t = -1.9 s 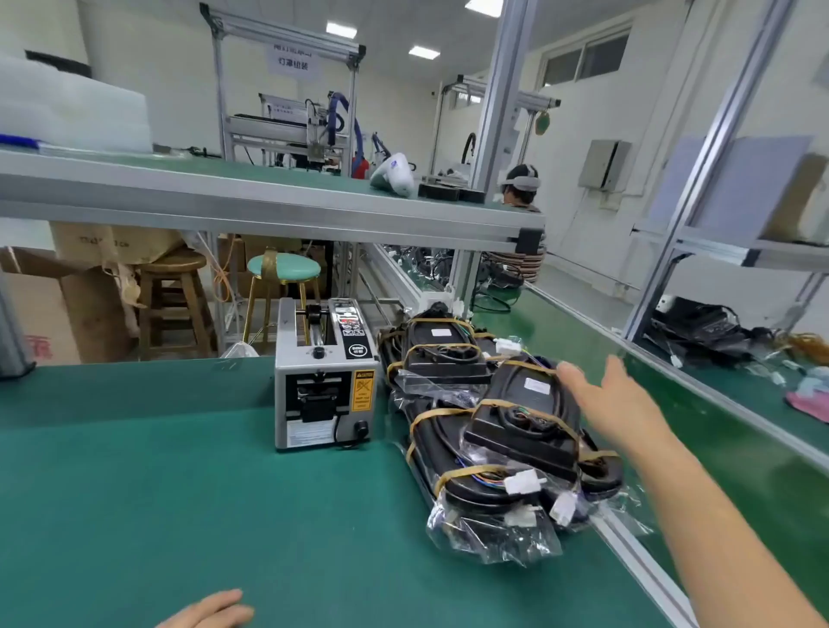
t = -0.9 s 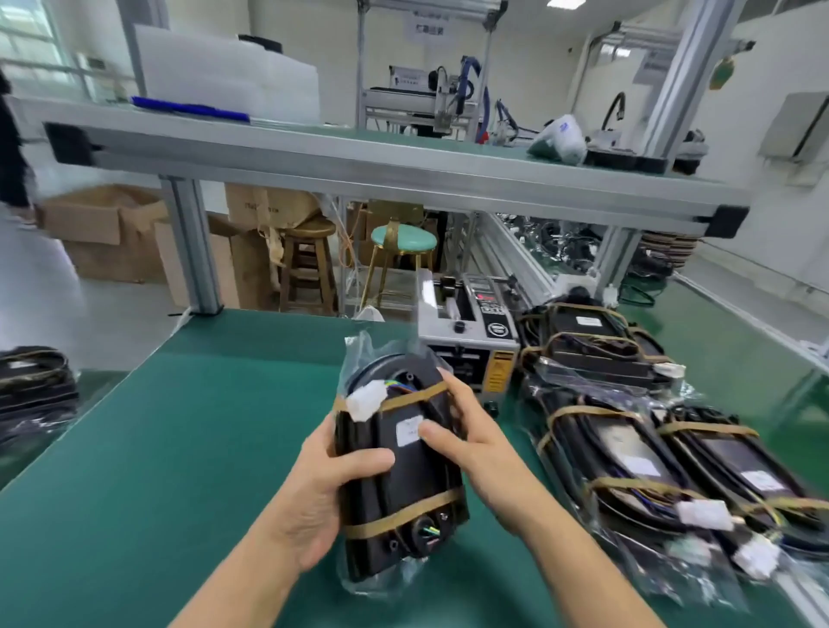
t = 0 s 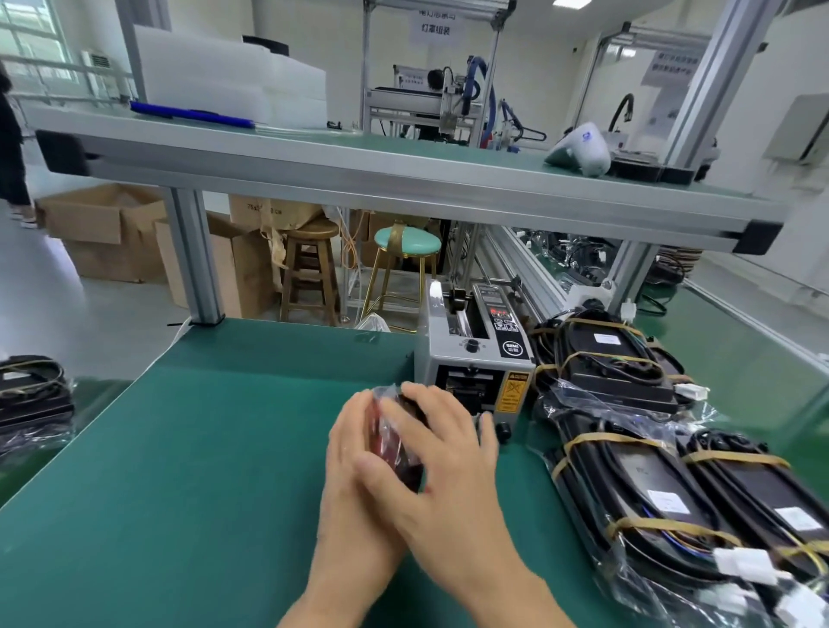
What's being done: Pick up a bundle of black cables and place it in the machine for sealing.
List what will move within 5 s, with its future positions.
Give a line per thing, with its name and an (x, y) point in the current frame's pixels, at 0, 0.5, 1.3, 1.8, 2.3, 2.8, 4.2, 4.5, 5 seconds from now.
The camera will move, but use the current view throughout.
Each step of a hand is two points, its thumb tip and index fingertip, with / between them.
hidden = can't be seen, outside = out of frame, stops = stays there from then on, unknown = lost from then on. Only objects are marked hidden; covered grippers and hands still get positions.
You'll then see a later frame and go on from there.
black cable bundle with red lamp in plastic wrap: (396, 440) (382, 487) (372, 485) (366, 447) (362, 435) stops
left hand: (421, 478)/(389, 398) (383, 547)/(397, 438) (386, 512)/(391, 426) (374, 488)/(369, 407) (377, 470)/(368, 399) (385, 462)/(367, 396) stops
right hand: (360, 456)/(367, 404) (418, 431)/(409, 417) (395, 412)/(395, 430) (480, 393)/(478, 392) (471, 384)/(476, 388) (398, 417)/(393, 429) (392, 421)/(391, 435) (389, 421)/(387, 433) (394, 419)/(394, 435)

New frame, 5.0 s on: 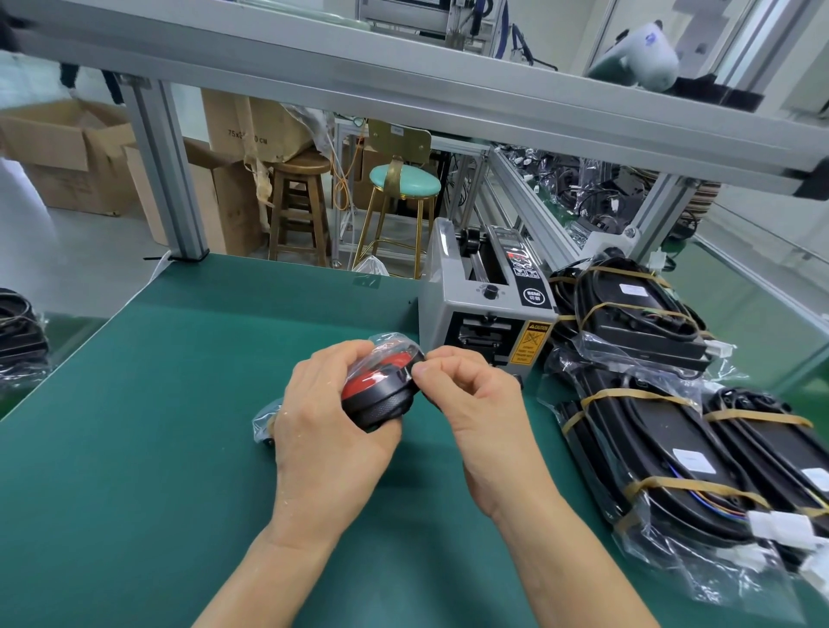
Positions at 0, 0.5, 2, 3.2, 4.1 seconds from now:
left hand: (394, 413)/(380, 350) (393, 416)/(377, 350) (390, 409)/(372, 347) (402, 367)/(378, 343) (369, 431)/(374, 351)
right hand: (409, 371)/(411, 389) (413, 375)/(413, 391) (403, 371)/(402, 388) (403, 378)/(405, 392) (369, 417)/(407, 344)

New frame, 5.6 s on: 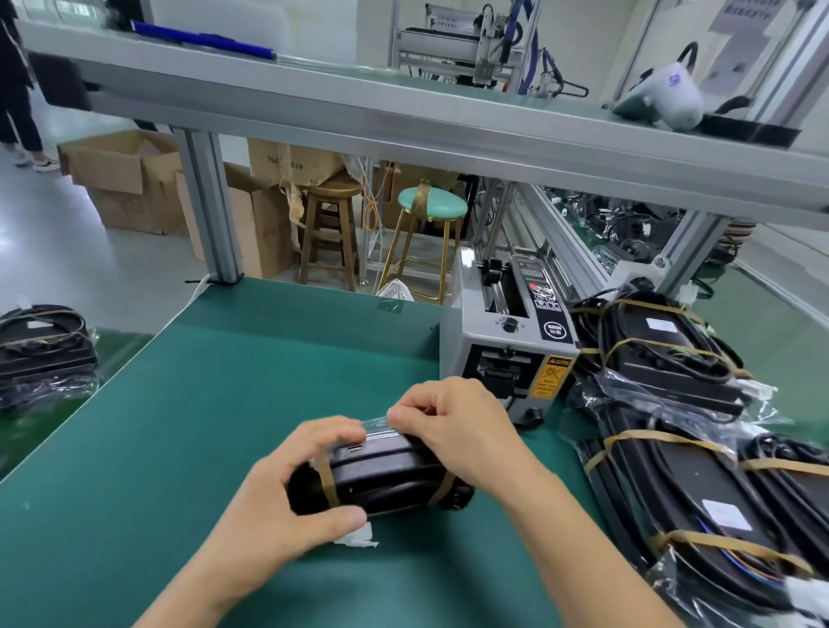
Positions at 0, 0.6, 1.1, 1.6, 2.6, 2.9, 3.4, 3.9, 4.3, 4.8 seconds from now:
black cable bundle with red lamp in plastic wrap: (378, 474) (402, 453) (393, 446) (415, 463) (417, 479) (412, 484) (409, 484) (411, 484) (407, 487) (380, 489)
left hand: (363, 522)/(367, 442) (369, 501)/(370, 431) (366, 498)/(361, 431) (408, 520)/(394, 455) (433, 518)/(402, 461) (402, 514)/(398, 463) (395, 499)/(398, 466) (392, 481)/(391, 470) (404, 484)/(392, 467) (335, 473)/(335, 446)
right hand: (389, 409)/(391, 424) (520, 395)/(511, 394) (504, 366)/(509, 370) (484, 393)/(483, 396) (407, 482)/(405, 490) (410, 481)/(411, 491) (406, 483)/(406, 492) (411, 478)/(428, 453) (402, 472)/(420, 454) (471, 483)/(466, 433)

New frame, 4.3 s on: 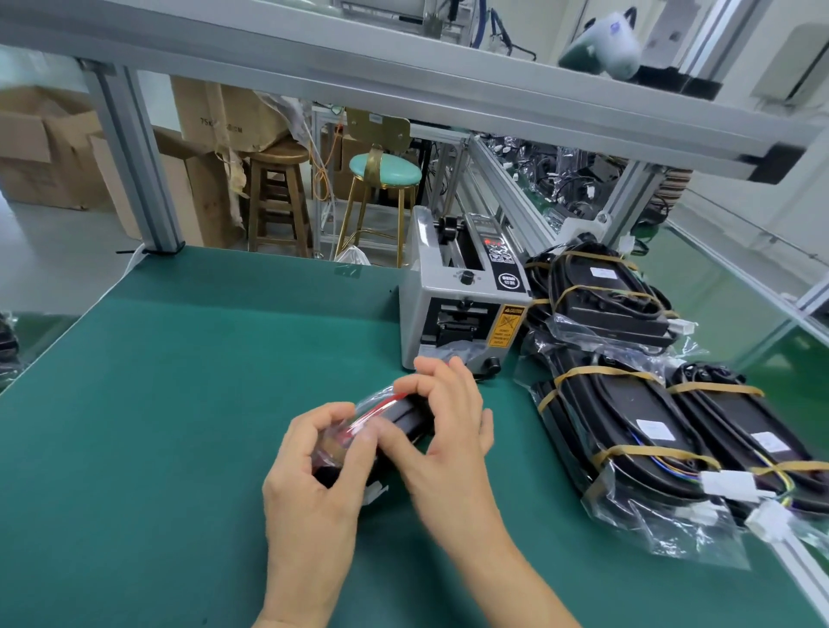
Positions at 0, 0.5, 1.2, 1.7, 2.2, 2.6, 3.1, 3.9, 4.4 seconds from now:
black cable bundle with red lamp in plastic wrap: (376, 431) (349, 437) (348, 442) (333, 445) (329, 446) (327, 441) (327, 447) stops
left hand: (372, 429)/(359, 414) (302, 425)/(300, 399) (403, 477)/(440, 393) (405, 448)/(399, 377) (403, 448)/(397, 376) (396, 447)/(404, 368) (402, 445)/(382, 393) (398, 450)/(390, 406) (400, 448)/(383, 396)
right hand: (369, 417)/(386, 399) (436, 424)/(430, 379) (378, 397)/(387, 398) (473, 322)/(470, 323) (466, 321)/(469, 325) (397, 392)/(399, 394) (407, 399)/(395, 412) (405, 400)/(402, 422) (405, 400)/(400, 419)

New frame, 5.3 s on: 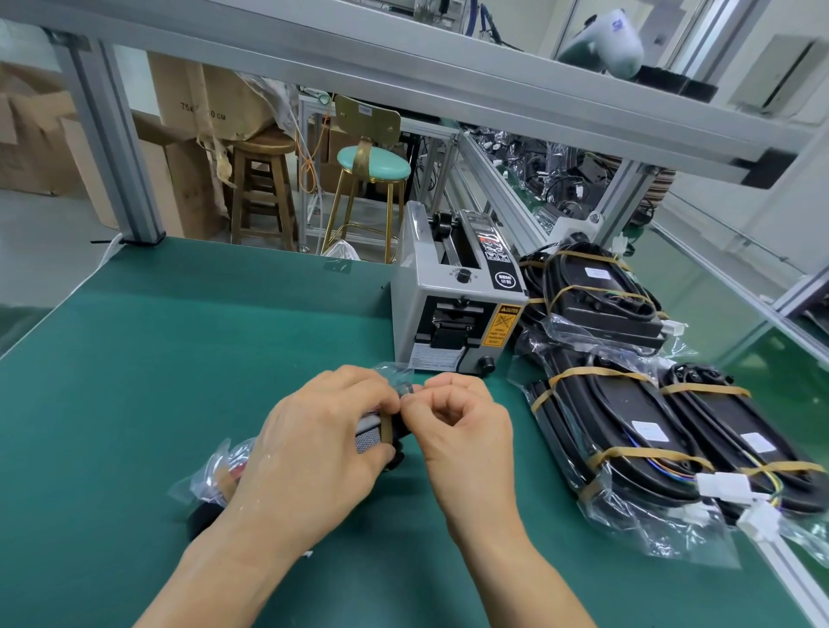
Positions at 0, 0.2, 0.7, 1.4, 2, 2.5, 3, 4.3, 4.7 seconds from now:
black cable bundle with red lamp in plastic wrap: (321, 456) (321, 456) (322, 456) (321, 457) (323, 445) (371, 382) (332, 384) (357, 368) (353, 366)
left hand: (390, 460)/(395, 416) (397, 455)/(389, 411) (389, 466)/(399, 421) (380, 467)/(402, 424) (380, 459)/(406, 384) (341, 431)/(317, 309) (340, 449)/(344, 333) (372, 410)/(373, 347) (374, 406)/(365, 341)
right hand: (403, 404)/(399, 423) (405, 407)/(401, 428) (404, 405)/(411, 404) (400, 393)/(402, 393) (417, 393)/(408, 391) (377, 416)/(411, 312) (348, 409)/(368, 309) (437, 321)/(437, 325) (379, 359)/(369, 361)

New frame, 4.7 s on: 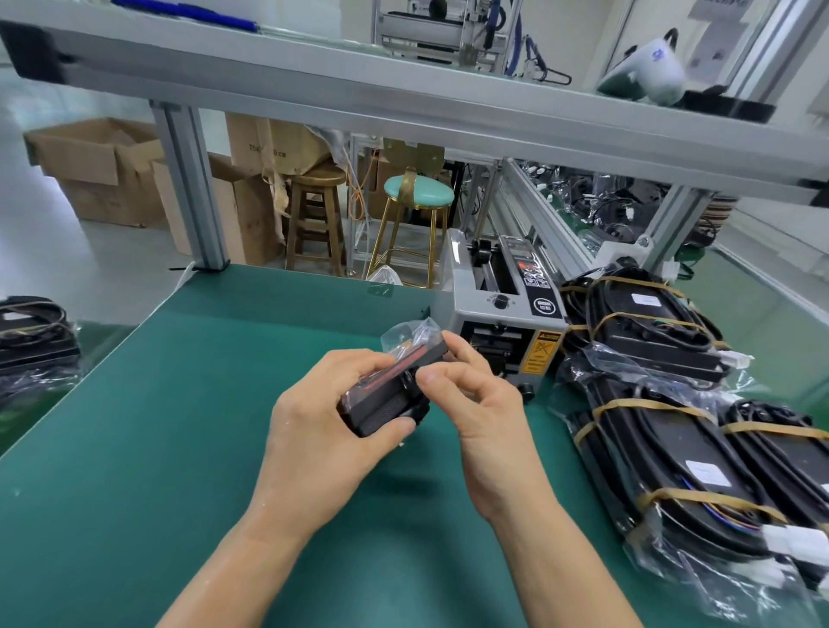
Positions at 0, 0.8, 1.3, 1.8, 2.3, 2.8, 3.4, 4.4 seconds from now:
black cable bundle with red lamp in plastic wrap: (389, 388) (388, 388) (384, 391) (356, 381) (393, 418) (384, 450) (390, 433) (392, 422)
left hand: (407, 429)/(400, 365) (408, 425)/(398, 362) (404, 426)/(394, 364) (383, 427)/(365, 358) (321, 447)/(315, 350) (323, 402)/(339, 394) (380, 492)/(358, 406) (390, 479)/(355, 398)
right hand: (414, 383)/(403, 384) (406, 377)/(404, 379) (401, 370)/(425, 346) (380, 355)/(405, 318) (412, 451)/(421, 391) (403, 470)/(399, 409) (408, 466)/(392, 388) (473, 346)/(474, 362)

